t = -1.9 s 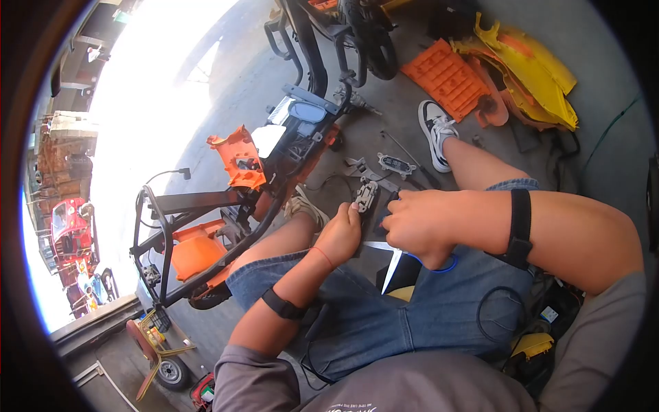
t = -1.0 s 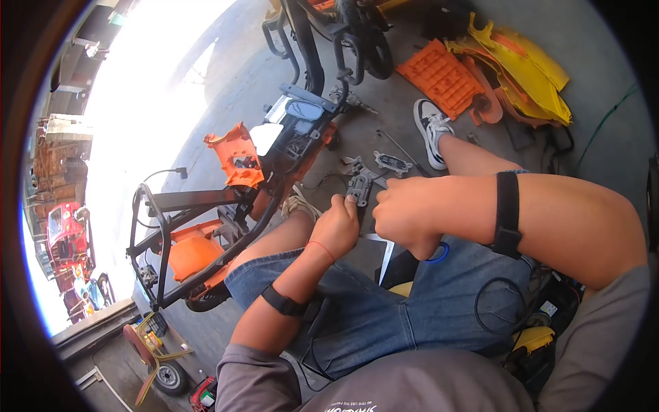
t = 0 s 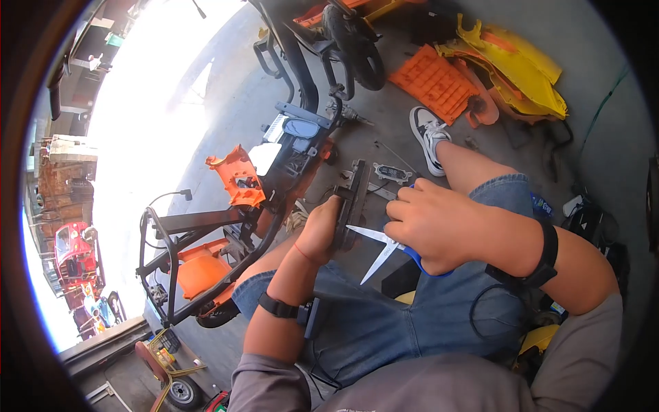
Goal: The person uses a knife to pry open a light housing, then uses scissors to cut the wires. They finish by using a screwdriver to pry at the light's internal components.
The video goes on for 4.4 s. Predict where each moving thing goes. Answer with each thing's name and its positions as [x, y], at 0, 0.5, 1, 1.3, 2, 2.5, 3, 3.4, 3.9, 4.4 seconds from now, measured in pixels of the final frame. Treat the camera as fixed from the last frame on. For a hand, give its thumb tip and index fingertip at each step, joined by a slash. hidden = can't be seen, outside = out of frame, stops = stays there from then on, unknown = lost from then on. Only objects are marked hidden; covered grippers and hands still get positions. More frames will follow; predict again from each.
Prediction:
black light housing with amber lens: [352, 203] [352, 210] [351, 215] [354, 217] [365, 210] [352, 206] [345, 193] [324, 189] [325, 197] [322, 196]
blue-handled scissors: [396, 245] [391, 246] [389, 250] [396, 257] [396, 262] [400, 246] [397, 217] [377, 228] [373, 225] [386, 221]
left hand: [337, 194]/[357, 206] [343, 203]/[360, 216] [340, 210]/[357, 221] [345, 213]/[363, 225] [357, 221]/[353, 220] [348, 235]/[346, 202] [349, 213]/[335, 182] [315, 185]/[323, 170] [294, 175]/[314, 169] [331, 192]/[307, 171]
right hand: [423, 250]/[411, 237] [424, 246]/[410, 235] [415, 249]/[403, 241] [425, 256]/[411, 247] [425, 246]/[415, 243] [437, 250]/[418, 240] [402, 257]/[362, 200] [372, 257]/[358, 197] [375, 248]/[352, 199] [395, 241]/[360, 202]

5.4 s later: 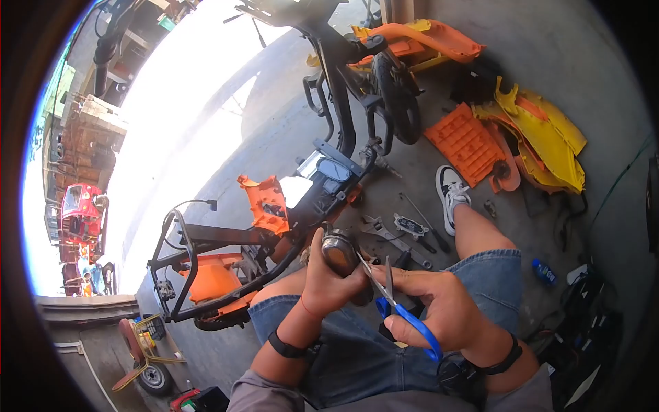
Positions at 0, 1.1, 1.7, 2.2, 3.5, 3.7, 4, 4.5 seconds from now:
black light housing with amber lens: [341, 255] [335, 275] [329, 268] [326, 267] [327, 277] [326, 278] [329, 267] [328, 273]
blue-handled scissors: [392, 302] [399, 307] [383, 322] [364, 328] [381, 327] [384, 324] [358, 333] [373, 325]
left hand: [368, 265]/[338, 229] [359, 292]/[338, 249] [361, 280]/[338, 250] [357, 279]/[324, 247] [357, 291]/[332, 255] [357, 292]/[332, 254] [359, 274]/[322, 245] [353, 288]/[323, 244]
right hand: [393, 321]/[378, 273] [413, 331]/[371, 290] [388, 352]/[362, 300] [367, 349]/[351, 294] [387, 355]/[357, 299] [391, 352]/[360, 299] [357, 350]/[349, 294] [380, 348]/[351, 296]

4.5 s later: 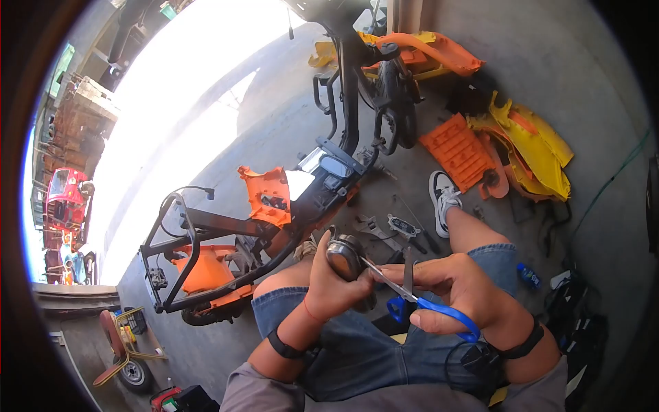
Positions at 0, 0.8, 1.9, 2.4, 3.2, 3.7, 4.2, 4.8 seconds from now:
black light housing with amber lens: [345, 259] [369, 243] [357, 233] [356, 235] [380, 292] [350, 283] [325, 277] [313, 328]
blue-handled scissors: [408, 296] [404, 299] [392, 289] [403, 294] [421, 317] [405, 301] [369, 285] [352, 338]
left hand: [370, 272]/[339, 231] [388, 257]/[362, 212] [381, 245]/[352, 206] [385, 245]/[362, 217] [393, 290]/[377, 281] [370, 286]/[351, 272] [344, 280]/[318, 263] [335, 320]/[310, 311]
right hand: [416, 317]/[385, 270] [394, 344]/[390, 283] [397, 338]/[364, 272] [423, 317]/[404, 244] [429, 327]/[434, 328] [409, 311]/[419, 316] [374, 290]/[386, 293] [371, 351]/[385, 349]

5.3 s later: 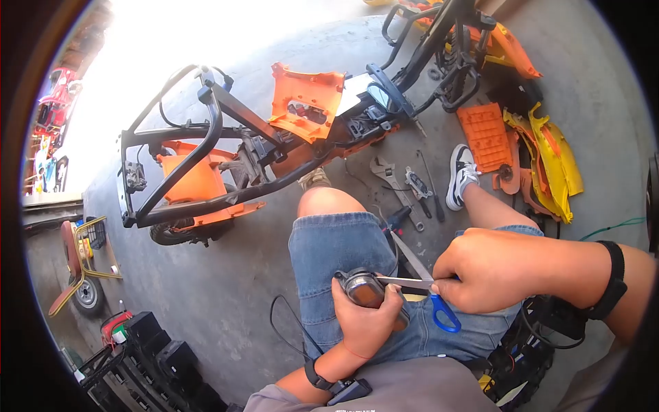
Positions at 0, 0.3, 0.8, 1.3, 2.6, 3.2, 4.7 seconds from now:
black light housing with amber lens: [364, 289] [362, 291] [385, 279] [374, 291] [382, 295] stops
blue-handled scissors: [429, 286] [425, 283] [432, 282] [433, 280] [452, 278] [455, 273] [435, 264]
left hand: [392, 285]/[369, 277] [395, 285]/[368, 276] [411, 277]/[383, 273] [398, 291]/[374, 276] [410, 301]/[383, 278] [412, 310]/[387, 284] [408, 314]/[383, 282]
right hand: [445, 289]/[454, 292] [454, 296]/[464, 292] [445, 301]/[462, 302] [451, 285]/[462, 288] [468, 279]/[476, 279] [471, 276]/[471, 272] [445, 272]/[450, 250]

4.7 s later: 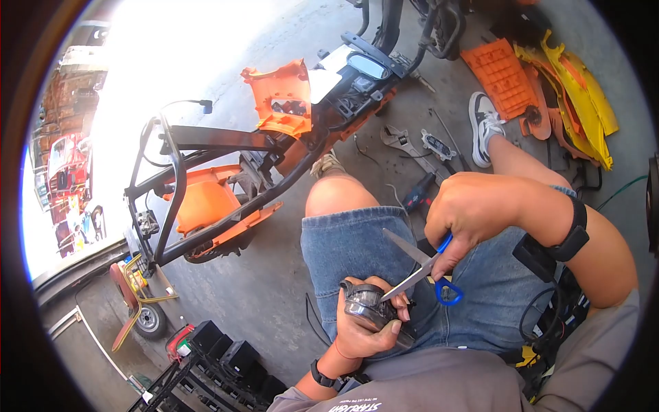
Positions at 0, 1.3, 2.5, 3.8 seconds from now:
black light housing with amber lens: [368, 306] [368, 306] [447, 295] [481, 225]
blue-handled scissors: [430, 267] [418, 258] [502, 352] [548, 258]
left hand: [402, 324]/[369, 292] [402, 322]/[369, 292] [483, 287]/[453, 268] [503, 259]/[492, 209]
right hand: [440, 279]/[452, 245] [426, 271]/[430, 242] [506, 356]/[515, 345] [548, 269]/[553, 256]

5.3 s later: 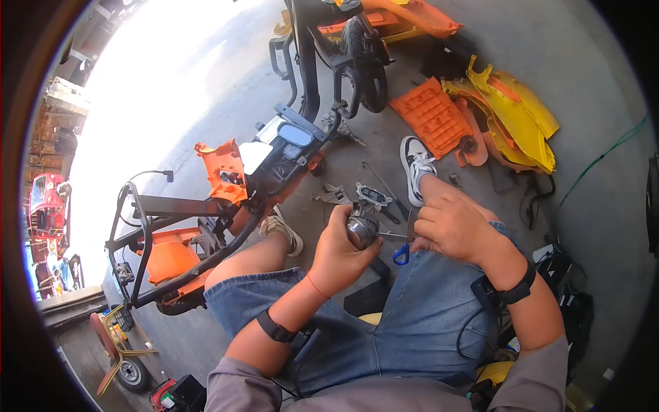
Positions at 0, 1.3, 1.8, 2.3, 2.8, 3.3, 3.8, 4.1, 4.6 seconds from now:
black light housing with amber lens: [361, 228] [379, 285] [374, 260] [380, 272] [382, 281] [386, 286] stops
blue-handled scissors: [409, 239] [430, 269] stops
black-handled knife: [389, 214] [389, 214] [391, 207] [394, 197] [465, 268] [438, 312] [448, 317] [442, 312] [444, 312]
left hand: [378, 242]/[356, 214] [393, 283]/[374, 269] [376, 271]/[368, 258] [393, 273]/[375, 250] [400, 285]/[376, 266] [401, 290]/[378, 271] stops
right hand: [413, 249]/[428, 235] [388, 198]/[389, 196] [384, 218]/[391, 217] [386, 198]/[393, 202] [471, 282]/[462, 272] [441, 323]/[450, 321] [454, 328]/[463, 329] [449, 324]/[458, 324] [452, 323]/[461, 324]

